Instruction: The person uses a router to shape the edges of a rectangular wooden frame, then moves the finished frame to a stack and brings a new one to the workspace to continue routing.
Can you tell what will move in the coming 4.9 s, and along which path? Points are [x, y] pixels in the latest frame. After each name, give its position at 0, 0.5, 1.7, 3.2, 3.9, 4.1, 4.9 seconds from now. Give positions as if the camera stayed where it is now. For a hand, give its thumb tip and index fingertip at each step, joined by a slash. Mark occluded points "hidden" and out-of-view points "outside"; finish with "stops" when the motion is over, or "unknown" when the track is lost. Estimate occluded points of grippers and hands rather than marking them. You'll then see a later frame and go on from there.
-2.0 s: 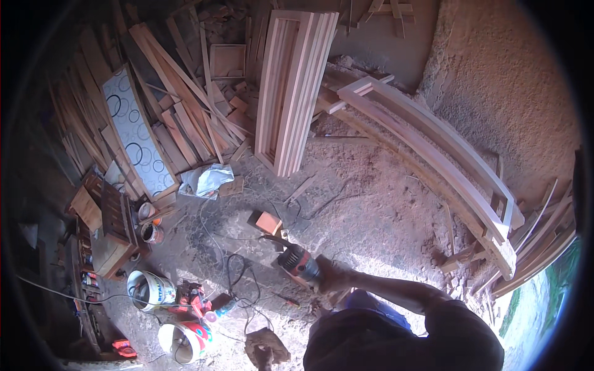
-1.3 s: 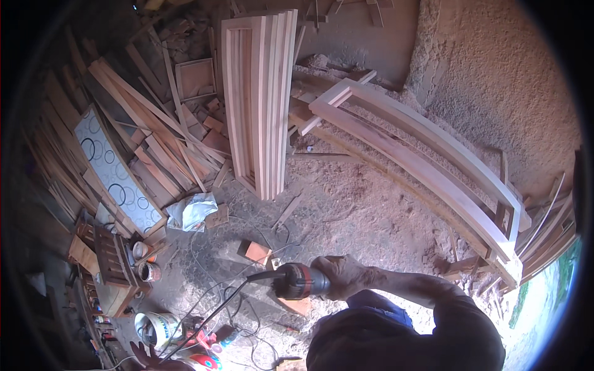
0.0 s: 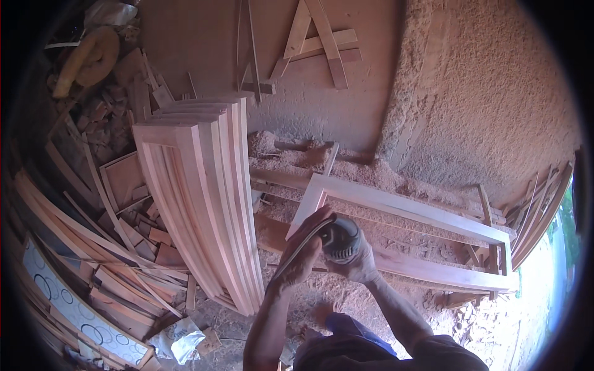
corded handheld wood router: [340, 241] [350, 173] [327, 196] [313, 233] [316, 228] [321, 210] [331, 185]
left hand: [330, 244]/[327, 214] [338, 164]/[340, 157] [324, 208]/[325, 197] [305, 233]/[310, 232] [309, 241]/[306, 225] [307, 251]/[300, 222] [309, 255]/[300, 223]
right hand: [325, 263]/[341, 228] [337, 201]/[346, 181] [317, 198]/[327, 179] [298, 236]/[311, 218] [303, 233]/[313, 218] [308, 216]/[316, 203] [317, 194]/[329, 181]

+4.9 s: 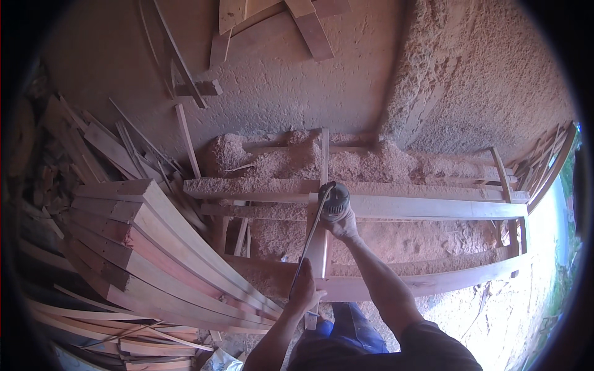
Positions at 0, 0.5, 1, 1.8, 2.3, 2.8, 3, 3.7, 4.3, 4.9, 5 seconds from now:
corded handheld wood router: [334, 202] [336, 204] [323, 262] [314, 263] [307, 272] [349, 279] [378, 277] [422, 276] [398, 279] [353, 279] [344, 279]
left hand: [327, 293]/[307, 259] [324, 292]/[293, 268] [319, 334]/[285, 343] [349, 293]/[319, 308] [335, 279]/[308, 273] [372, 280]/[351, 276] [391, 279]/[373, 277] [403, 286]/[393, 286] [389, 291]/[378, 287] [389, 293]/[372, 300] [388, 293]/[372, 300]
right hand: [319, 220]/[329, 195] [321, 225]/[329, 203] [320, 272]/[317, 251] [322, 288]/[302, 270] [329, 291]/[298, 273] [367, 292]/[341, 278] [391, 292]/[367, 279] [427, 292]/[412, 278] [405, 293]/[388, 278] [363, 291]/[346, 275] [355, 292]/[339, 276]

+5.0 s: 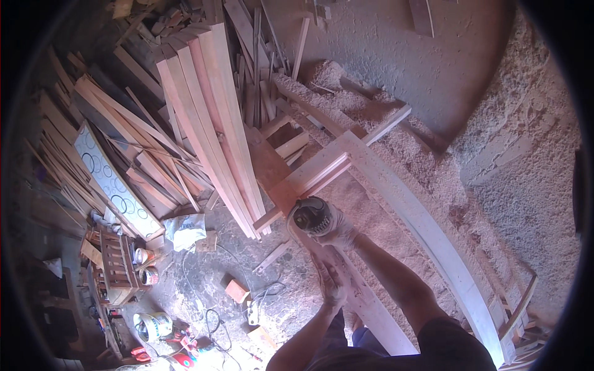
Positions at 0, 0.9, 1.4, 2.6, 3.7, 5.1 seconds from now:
corded handheld wood router: [314, 216] [287, 183] [282, 180] [324, 230] [384, 309] [416, 343]
left hand: [331, 268]/[314, 255] [334, 269]/[315, 256] [338, 270]/[315, 257] [339, 259]/[326, 232] [391, 328]/[387, 310] [386, 336]/[371, 324]
right hand: [310, 236]/[312, 209] [288, 203]/[292, 175] [281, 198]/[295, 173] [324, 257]/[323, 229] [382, 329]/[383, 298] [401, 354]/[412, 336]

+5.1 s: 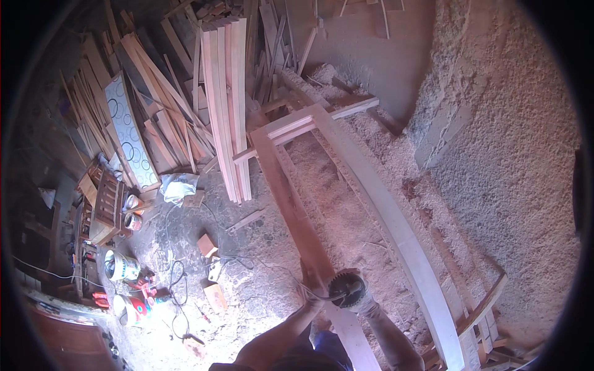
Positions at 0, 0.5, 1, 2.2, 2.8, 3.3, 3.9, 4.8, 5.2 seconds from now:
corded handheld wood router: [347, 289] [333, 260] [321, 230] [302, 189] [335, 275] [344, 286] [359, 314] outside outside
left hand: [317, 275]/[307, 263] [315, 273]/[303, 259] [316, 272]/[305, 258] [314, 255]/[289, 237] [338, 295]/[334, 268] [349, 311]/[342, 282] [364, 338]/[358, 311] outside outside
right hand: [331, 301]/[342, 276] [320, 270]/[324, 251] [307, 247]/[313, 224] [290, 210]/[300, 186] [328, 298]/[332, 260] [335, 314]/[340, 279] [352, 337]/[357, 308] outside outside

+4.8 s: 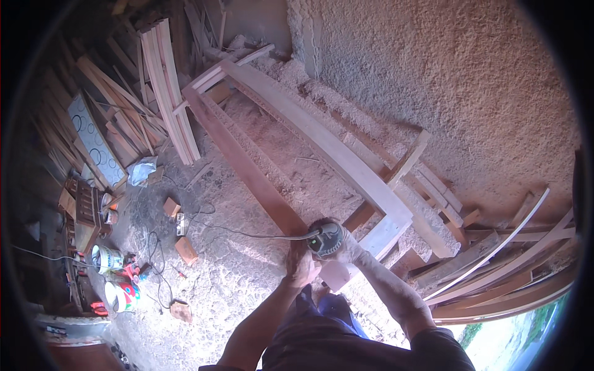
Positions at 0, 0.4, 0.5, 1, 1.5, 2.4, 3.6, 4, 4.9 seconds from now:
corded handheld wood router: [326, 238] [341, 254] [343, 256] [346, 255] [349, 258] [307, 205] [248, 136] [250, 142] [340, 244]
left hand: [324, 257]/[312, 233] [334, 271]/[323, 250] [340, 272]/[327, 254] [341, 273]/[322, 254] [304, 234]/[293, 224] [287, 228]/[277, 221] [297, 231]/[285, 222] [275, 233]/[264, 222] [235, 169]/[246, 150]
right hand: [318, 260]/[317, 227] [331, 274]/[330, 241] [334, 275]/[332, 245] [339, 275]/[331, 253] [338, 263]/[336, 254] [298, 229]/[292, 200] [243, 162]/[242, 145] [243, 167]/[248, 146] [316, 212]/[344, 209]

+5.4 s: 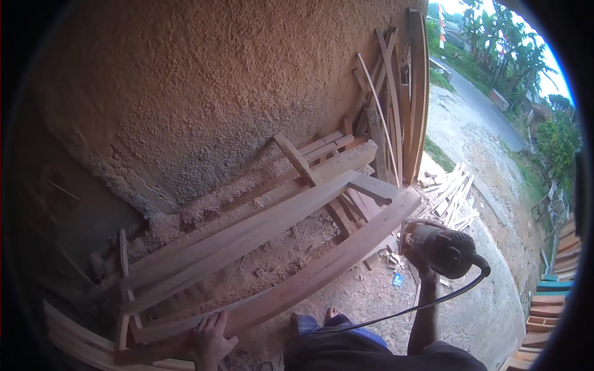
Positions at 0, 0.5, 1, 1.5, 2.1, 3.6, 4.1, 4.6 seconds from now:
corded handheld wood router: [441, 249] [440, 281] [422, 300] [392, 293] [306, 242] [127, 281] [130, 289] [131, 284]
long rectangular wooden frame: [274, 260] [262, 244] [278, 254] [262, 265] [232, 277] [175, 293] stops
left hand: [237, 333]/[225, 310] [172, 238]/[155, 241] [203, 230]/[193, 239] [207, 247]/[200, 234] [246, 327]/[236, 300] [141, 310]/[126, 291] [139, 301]/[133, 284] [140, 299]/[134, 281]
right hand: [407, 255]/[423, 236] [408, 274]/[428, 259] [391, 294]/[414, 281] [357, 278]/[378, 260] [268, 254]/[270, 230] [127, 299]/[125, 281] stops

